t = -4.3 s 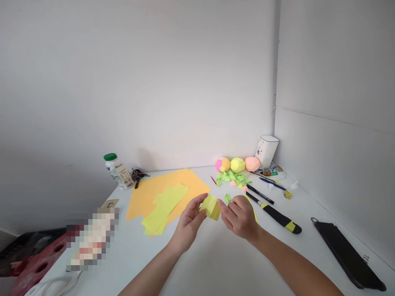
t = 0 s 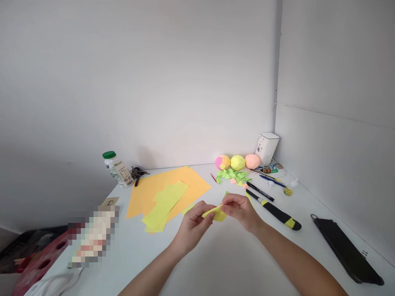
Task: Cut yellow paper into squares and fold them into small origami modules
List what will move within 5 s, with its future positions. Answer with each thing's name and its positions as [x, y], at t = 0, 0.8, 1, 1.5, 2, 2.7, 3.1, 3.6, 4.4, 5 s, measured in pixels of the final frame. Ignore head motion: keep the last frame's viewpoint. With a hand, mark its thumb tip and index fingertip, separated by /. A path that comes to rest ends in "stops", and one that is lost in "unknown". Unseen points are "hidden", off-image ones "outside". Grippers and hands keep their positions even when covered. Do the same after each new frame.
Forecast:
left hand: [215, 213]/[219, 213] [211, 208]/[209, 201] [213, 210]/[211, 202] [212, 209]/[211, 203] [212, 209]/[211, 204] [209, 207]/[210, 207] [202, 202]/[202, 200] [203, 203]/[203, 201] [206, 205]/[206, 205] [206, 206]/[205, 210]
right hand: [222, 207]/[223, 210] [223, 203]/[222, 202] [219, 211]/[218, 198] [218, 210]/[214, 207] [218, 211]/[213, 207] [217, 213]/[213, 208] [221, 203]/[221, 203] [222, 204]/[223, 206] [218, 209]/[212, 211] [218, 209]/[213, 213]

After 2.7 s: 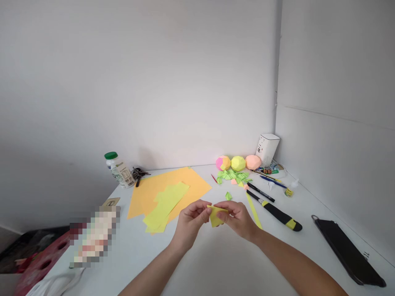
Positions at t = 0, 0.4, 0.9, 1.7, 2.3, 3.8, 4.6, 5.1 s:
small yellow paper square: [215, 215] [212, 208] [213, 210] [214, 215] [214, 216] [214, 220] [216, 218] [217, 218]
left hand: [210, 208]/[211, 208] [203, 203]/[203, 201] [204, 204]/[204, 202] [207, 205]/[207, 206] [207, 206]/[206, 211] [213, 211]/[213, 214] [206, 207]/[206, 207] [215, 217]/[216, 220]
right hand: [218, 214]/[213, 209] [222, 204]/[222, 204] [223, 205]/[223, 207] [219, 209]/[212, 212] [219, 210]/[214, 214] [218, 213]/[212, 216] [220, 211]/[217, 215] [220, 215]/[220, 218]

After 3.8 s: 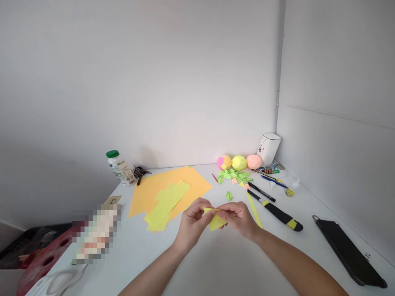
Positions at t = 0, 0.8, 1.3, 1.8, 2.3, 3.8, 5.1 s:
small yellow paper square: [215, 219] [218, 217] [218, 217] [212, 214] [215, 220] [217, 207] [217, 204]
left hand: [214, 210]/[214, 213] [207, 207]/[208, 206] [216, 216]/[217, 220] [205, 209]/[206, 214] [212, 211]/[213, 216] [212, 209]/[205, 198] [209, 206]/[200, 202]
right hand: [219, 212]/[213, 215] [221, 211]/[218, 215] [221, 214]/[221, 217] [227, 209]/[228, 211] [219, 215]/[220, 222] [225, 204]/[225, 201] [228, 199]/[227, 197]

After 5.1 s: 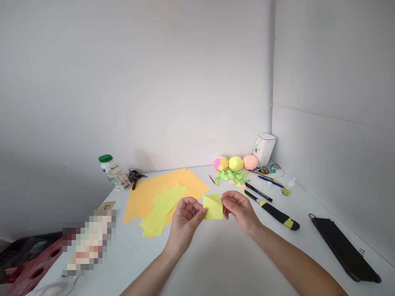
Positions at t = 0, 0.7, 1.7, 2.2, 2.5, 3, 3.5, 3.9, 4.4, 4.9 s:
left hand: [205, 209]/[196, 205] [206, 209]/[197, 206] [206, 209]/[197, 207] [206, 209]/[197, 207] [206, 209]/[197, 207] [207, 209]/[198, 207] [208, 216]/[203, 210] [206, 216]/[208, 200] [209, 218]/[209, 200] [209, 221]/[211, 204]
right hand: [224, 201]/[222, 198] [224, 201]/[224, 198] [223, 200]/[224, 198] [223, 201]/[224, 198] [222, 200]/[223, 198] [222, 200]/[224, 198] [220, 202]/[221, 201] [218, 206]/[212, 201] [218, 211]/[223, 216] [220, 212]/[224, 217]

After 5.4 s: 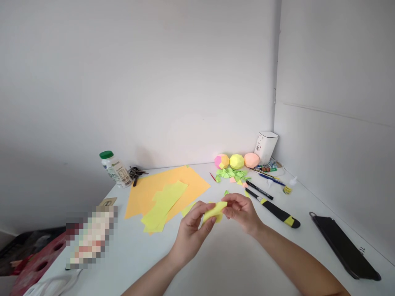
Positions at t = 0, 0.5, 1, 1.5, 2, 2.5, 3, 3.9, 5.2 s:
small yellow paper square: [215, 211] [215, 214] [215, 215] [214, 217] [215, 217] [216, 216] [213, 216] [213, 221] [209, 223]
left hand: [213, 218]/[216, 207] [214, 218]/[217, 211] [215, 219]/[217, 212] [215, 220]/[217, 213] [214, 219]/[217, 213] [215, 220]/[217, 213] [210, 213]/[211, 212] [209, 212]/[209, 218] [213, 218]/[214, 222]
right hand: [223, 210]/[222, 201] [224, 210]/[225, 205] [225, 209]/[225, 207] [225, 209]/[227, 209] [226, 209]/[227, 210] [220, 217]/[217, 210] [220, 214]/[219, 213] [218, 216]/[218, 218] [219, 218]/[217, 221]

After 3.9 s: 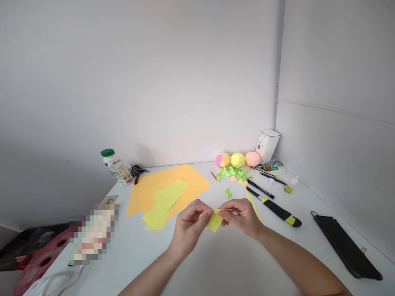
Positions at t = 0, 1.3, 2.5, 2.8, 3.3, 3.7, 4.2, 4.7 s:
small yellow paper square: [215, 220] [210, 221] [216, 213] [216, 220] [217, 215] [219, 220] [222, 225] [216, 206]
left hand: [210, 211]/[211, 216] [214, 217]/[216, 221] [201, 209]/[203, 209] [212, 215]/[217, 220] [207, 212]/[213, 214] [213, 207]/[221, 218] [219, 216]/[223, 208] [210, 202]/[212, 203]
right hand: [220, 214]/[219, 216] [220, 216]/[218, 219] [227, 209]/[229, 212] [223, 214]/[220, 218] [230, 202]/[224, 202] [220, 211]/[219, 211] [220, 217]/[216, 197] [219, 204]/[221, 210]

